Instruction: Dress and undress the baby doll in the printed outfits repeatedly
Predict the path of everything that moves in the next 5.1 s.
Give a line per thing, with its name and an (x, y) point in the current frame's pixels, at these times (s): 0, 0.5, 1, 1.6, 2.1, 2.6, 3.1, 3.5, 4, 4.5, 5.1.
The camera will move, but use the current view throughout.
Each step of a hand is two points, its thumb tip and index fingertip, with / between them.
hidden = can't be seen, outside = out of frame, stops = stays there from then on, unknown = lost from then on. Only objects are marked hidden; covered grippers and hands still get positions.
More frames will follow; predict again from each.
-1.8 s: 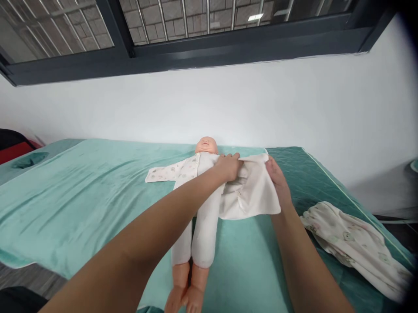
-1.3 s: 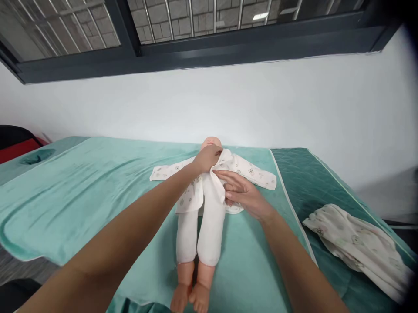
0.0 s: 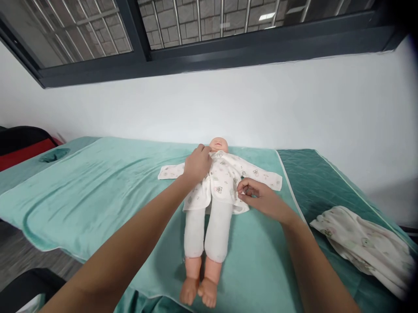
white printed baby shirt: (218, 180) (213, 181) (214, 179) (214, 182) (209, 183) (212, 184) (221, 183) stops
left hand: (206, 156)/(211, 153) (182, 209)/(187, 200) (188, 208)/(188, 210) (183, 205)/(184, 197) (193, 214)/(201, 202) (196, 178)/(203, 172) (215, 158)/(221, 149) (224, 161)/(230, 159) (220, 160)/(228, 158) stops
right hand: (239, 194)/(239, 193) (239, 188)/(241, 183) (238, 206)/(244, 192) (251, 214)/(252, 197) (231, 215)/(221, 200) (268, 189)/(262, 184) (270, 181)/(270, 177) (268, 181)/(275, 180) (274, 173)/(282, 174) (274, 173)/(281, 181) (292, 166)/(298, 169)

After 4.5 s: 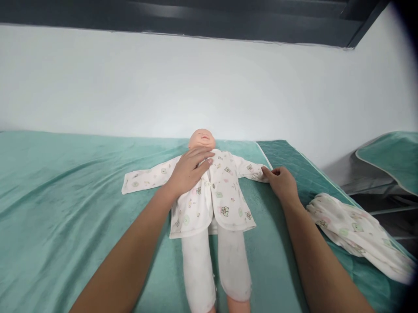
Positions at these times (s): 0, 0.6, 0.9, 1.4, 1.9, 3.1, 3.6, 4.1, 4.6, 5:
white printed baby shirt: (212, 190) (213, 190) (212, 190) (211, 186) (211, 180) (210, 188) (210, 191) (212, 191) (212, 189) (210, 176)
baby doll: (212, 212) (212, 212) (212, 212) (212, 212) (212, 212) (212, 212) (212, 212) (212, 212) (213, 213) (209, 199)
left hand: (212, 160)/(219, 157) (211, 160)/(218, 158) (211, 159)/(217, 156) (159, 187)/(161, 168) (134, 189)/(137, 171) (178, 242)/(174, 239) (172, 246)/(175, 249) (155, 250)/(164, 234) (172, 184)/(184, 178) (179, 165)/(185, 160)
right hand: (263, 168)/(270, 176) (280, 159)/(284, 162) (275, 166)/(280, 160) (255, 176)/(257, 166) (261, 198)/(267, 184) (248, 228)/(247, 201) (260, 230)/(252, 214) (269, 236)/(256, 221) (247, 177)/(229, 180) (244, 164)/(226, 165)

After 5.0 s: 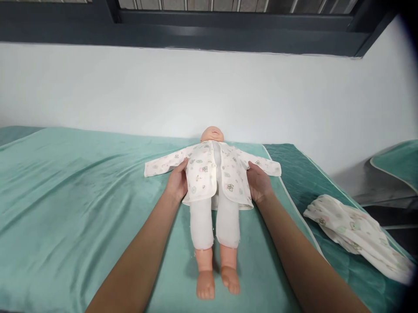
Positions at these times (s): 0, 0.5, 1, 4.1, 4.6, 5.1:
white printed baby pants: (356, 232) (356, 232) (356, 232) hidden (287, 232) (201, 258)
baby doll: (215, 191) (209, 182) hidden hidden hidden hidden
left hand: (191, 159)/(195, 155) (172, 156)/(172, 154) (152, 163)/(138, 158) (196, 291)/(207, 273) outside/(256, 254) (114, 203)/(115, 237)
right hand: (249, 162)/(232, 162) (257, 160)/(255, 156) (286, 170)/(297, 164) unknown

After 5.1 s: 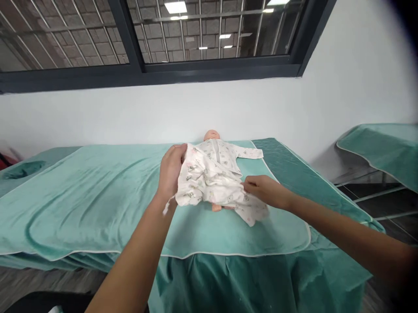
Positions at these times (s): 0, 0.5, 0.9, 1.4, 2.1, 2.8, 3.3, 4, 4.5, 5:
white printed baby pants: (214, 185) (217, 185) (230, 177) (229, 173) (229, 176) (221, 180) (224, 184) (225, 181) (219, 196) (220, 210)
left hand: (188, 147)/(189, 157) (219, 144)/(215, 148) (230, 154)/(230, 149) (227, 140)/(226, 148) (234, 139)/(233, 145) (224, 147)/(230, 151) (223, 153)/(230, 151) (222, 156)/(233, 162) (226, 173)/(229, 179) (231, 197)/(229, 199)
right hand: (241, 181)/(250, 189) (227, 162)/(222, 167) (232, 140)/(231, 139) (244, 124)/(252, 139) (232, 154)/(231, 157) (226, 159)/(222, 161) (222, 172)/(217, 172) (229, 144)/(222, 144) (231, 181)/(224, 179) (232, 197)/(229, 195)

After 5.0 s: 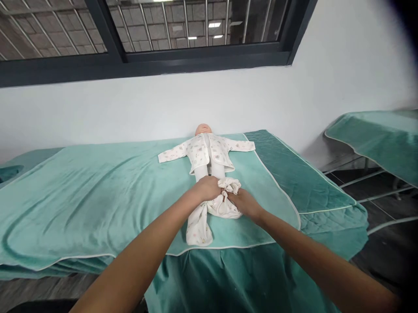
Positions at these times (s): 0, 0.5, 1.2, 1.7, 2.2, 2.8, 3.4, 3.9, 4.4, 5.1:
white printed baby pants: (212, 205) (210, 203) (209, 182) (208, 180) (205, 179) (208, 179) (215, 179) (212, 176) (212, 181) (219, 197)
left hand: (223, 192)/(221, 194) (229, 186)/(231, 189) (214, 166)/(212, 166) (207, 167)/(204, 166) (207, 167)/(206, 167) (202, 162)/(204, 160) (211, 168)/(212, 168) (206, 163)/(208, 166) (204, 168)/(211, 172) (215, 198)/(214, 198)
right hand: (224, 192)/(221, 190) (228, 182)/(225, 181) (229, 167)/(230, 170) (222, 170)/(221, 164) (206, 164)/(206, 164) (206, 168)/(202, 166) (210, 156)/(205, 158) (209, 163)/(204, 162) (208, 170)/(203, 168) (213, 183)/(209, 183)

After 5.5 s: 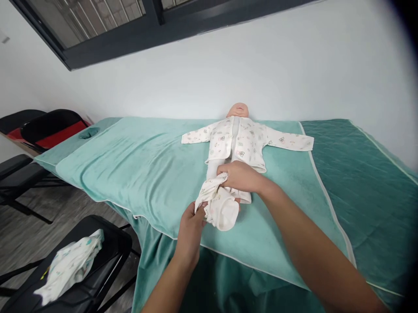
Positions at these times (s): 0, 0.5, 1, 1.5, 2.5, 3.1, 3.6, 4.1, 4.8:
white printed baby shirt: (236, 141) (236, 141) (236, 141) (236, 141) (232, 132) (257, 144) (254, 142) (249, 139) (249, 139)
white printed baby pants: (221, 199) (217, 189) (218, 180) (219, 177) (220, 182) stops
left hand: (207, 201)/(211, 198) (203, 183)/(204, 179) (202, 165)/(204, 165) (203, 162)/(205, 159) (214, 146)/(214, 146) (181, 149)/(180, 152) (191, 154)/(191, 151) (205, 171)/(210, 168) (205, 169)/(202, 167)
right hand: (220, 182)/(222, 183) (215, 179)/(223, 179) (224, 171)/(220, 170) (219, 162)/(222, 161) (242, 147)/(246, 150) (306, 161)/(315, 159) (285, 168)/(285, 164) (234, 177)/(241, 175) (238, 173)/(245, 176)

